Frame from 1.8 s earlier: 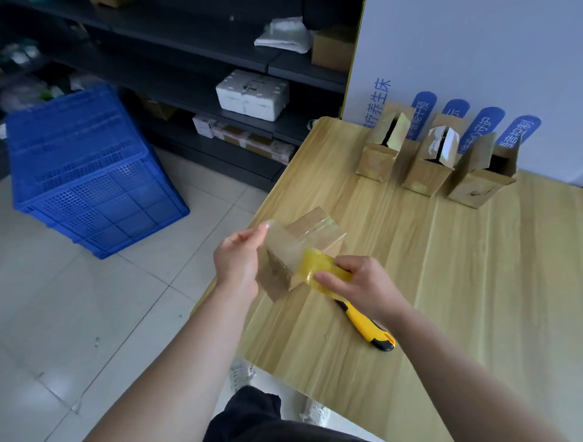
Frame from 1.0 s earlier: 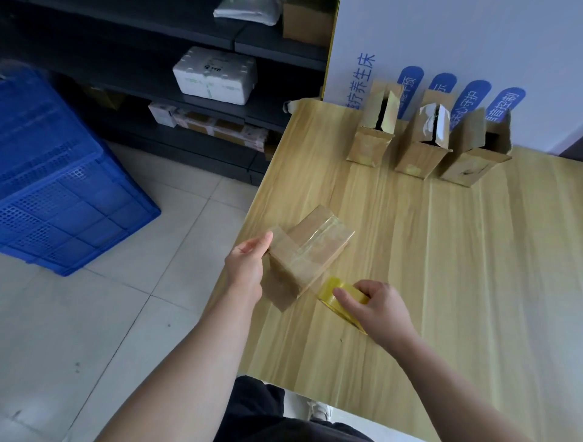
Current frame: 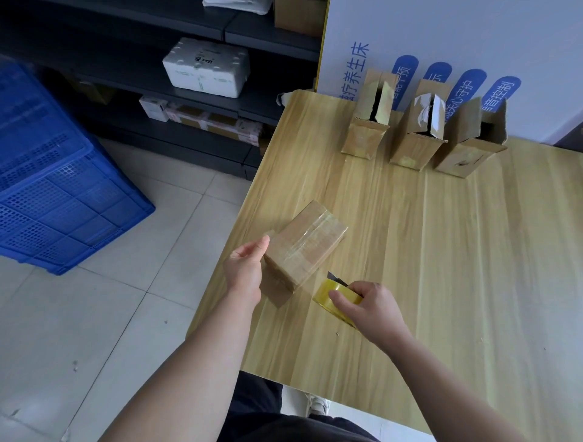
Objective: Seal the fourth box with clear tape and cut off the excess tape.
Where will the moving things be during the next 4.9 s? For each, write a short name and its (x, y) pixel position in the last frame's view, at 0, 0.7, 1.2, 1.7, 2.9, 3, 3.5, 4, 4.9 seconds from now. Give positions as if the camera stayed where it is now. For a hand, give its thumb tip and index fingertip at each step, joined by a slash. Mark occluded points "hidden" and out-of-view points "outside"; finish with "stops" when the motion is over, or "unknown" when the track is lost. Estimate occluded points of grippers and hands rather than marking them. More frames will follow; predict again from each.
small taped cardboard box: (303, 247) (323, 256) (316, 251) (328, 243) (334, 248) (334, 248) (334, 248) (334, 248) (323, 233)
yellowish roll of clear tape: (338, 301) (336, 309) (328, 302) (334, 305) (332, 305) (332, 306) (312, 300) (306, 296) (287, 296)
yellow and black utility knife: (351, 293) (351, 293) (351, 293) (351, 293) (351, 293) (351, 293) (360, 294) (353, 263) (367, 299)
left hand: (268, 237)/(262, 243) (284, 247)/(286, 242) (276, 241)/(271, 238) (296, 244)/(301, 229) (320, 283)/(306, 293) (320, 284)/(315, 289) (304, 281)/(302, 276) (302, 267)/(294, 268) (298, 263)/(288, 266)
right hand: (332, 292)/(353, 310) (331, 298)/(349, 317) (325, 293)/(347, 313) (335, 295)/(351, 317) (341, 305)/(337, 310) (342, 306)/(340, 311) (366, 310)/(362, 297) (347, 261)/(357, 270) (325, 250)/(320, 223)

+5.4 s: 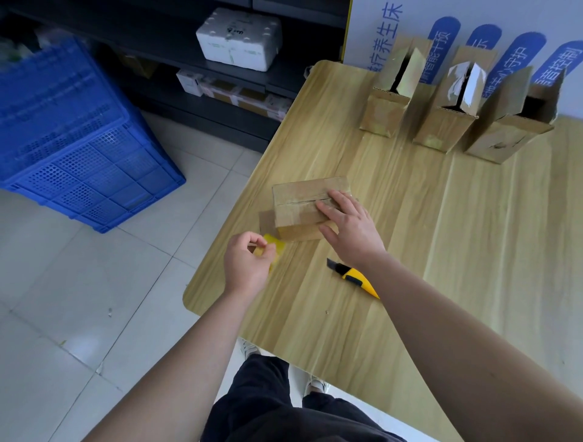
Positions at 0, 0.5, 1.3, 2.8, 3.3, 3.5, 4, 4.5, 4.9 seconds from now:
small taped cardboard box: (310, 209) (307, 212) (305, 205) (364, 194) (364, 192) (361, 189) (363, 176) (489, 162) outside
yellowish roll of clear tape: (269, 252) (248, 261) (255, 271) (255, 271) (255, 271) (255, 271) (255, 271) hidden hidden
left hand: (271, 246)/(264, 242) (281, 272)/(268, 261) (281, 235)/(267, 239) (322, 221)/(318, 214) (317, 195)/(314, 192) (310, 196)/(303, 171) (330, 198)/(333, 181) (420, 192)/(424, 173) (555, 193)/(561, 178)
right hand: (322, 224)/(319, 198) (324, 223)/(319, 200) (328, 222)/(319, 205) (394, 204)/(395, 197) (369, 215)/(393, 200) (369, 204)/(397, 188) (359, 221)/(360, 209) (474, 213)/(468, 206) outside

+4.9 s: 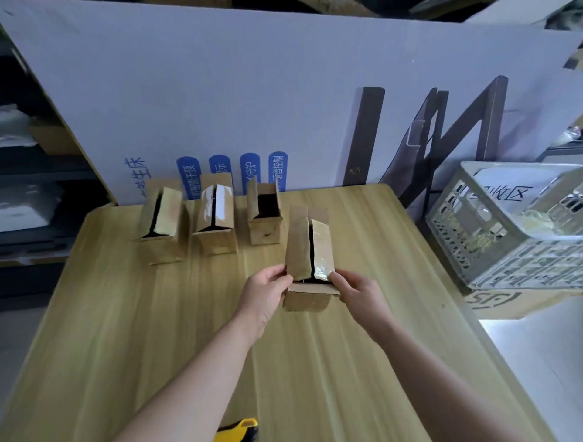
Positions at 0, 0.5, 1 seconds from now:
small taped cardboard box: (309, 259) (321, 216) (312, 203)
left hand: (289, 279)/(288, 266) (307, 232)/(301, 224) (300, 219)/(292, 211)
right hand: (332, 273)/(321, 274) (339, 223)/(333, 229) (329, 213)/(322, 212)

